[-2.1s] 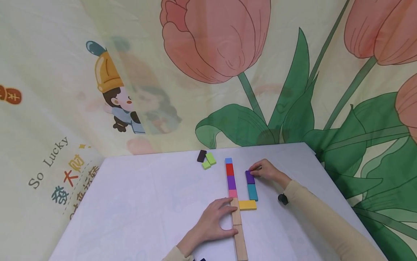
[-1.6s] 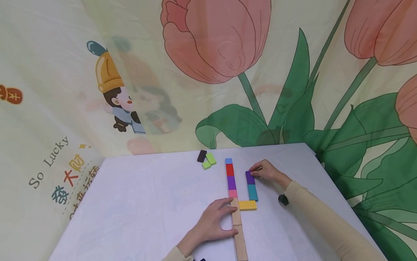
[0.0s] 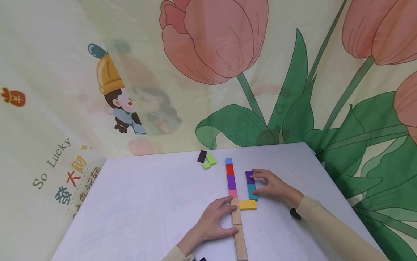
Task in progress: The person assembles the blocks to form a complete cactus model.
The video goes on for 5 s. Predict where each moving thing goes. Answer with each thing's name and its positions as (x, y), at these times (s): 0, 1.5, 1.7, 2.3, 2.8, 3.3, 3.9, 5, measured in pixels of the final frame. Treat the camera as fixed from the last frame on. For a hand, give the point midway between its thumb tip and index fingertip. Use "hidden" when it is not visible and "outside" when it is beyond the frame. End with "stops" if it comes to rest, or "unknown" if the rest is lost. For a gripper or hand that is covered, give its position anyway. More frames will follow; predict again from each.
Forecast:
dark brown rectangular block: (202, 157) (200, 156) (199, 157) (197, 166) (205, 185) (213, 192) (218, 196) (222, 198)
left hand: (237, 218) (202, 156) (200, 155) (193, 161) (201, 182) (208, 192) (212, 197) (216, 200)

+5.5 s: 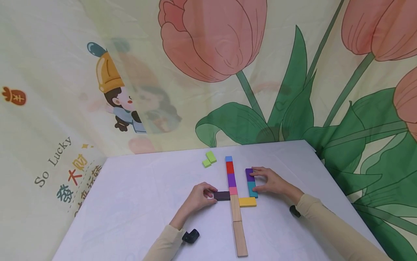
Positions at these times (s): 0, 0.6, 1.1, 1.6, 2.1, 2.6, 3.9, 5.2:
long lime green block: (211, 157) (211, 157) (211, 157) (214, 159) (213, 181) stops
left hand: (216, 197) (207, 172) (209, 156) (212, 155) (211, 175) (210, 178) (216, 190) (213, 183)

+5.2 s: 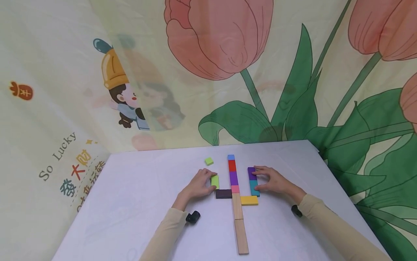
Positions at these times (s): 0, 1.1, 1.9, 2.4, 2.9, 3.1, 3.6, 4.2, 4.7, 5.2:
small lime green block: (208, 161) (208, 161) (210, 161) (211, 163) (214, 170) stops
left hand: (215, 181) (232, 190) (207, 158) (209, 161) (213, 168) (213, 170) (213, 170) (213, 171) (214, 170) (213, 178)

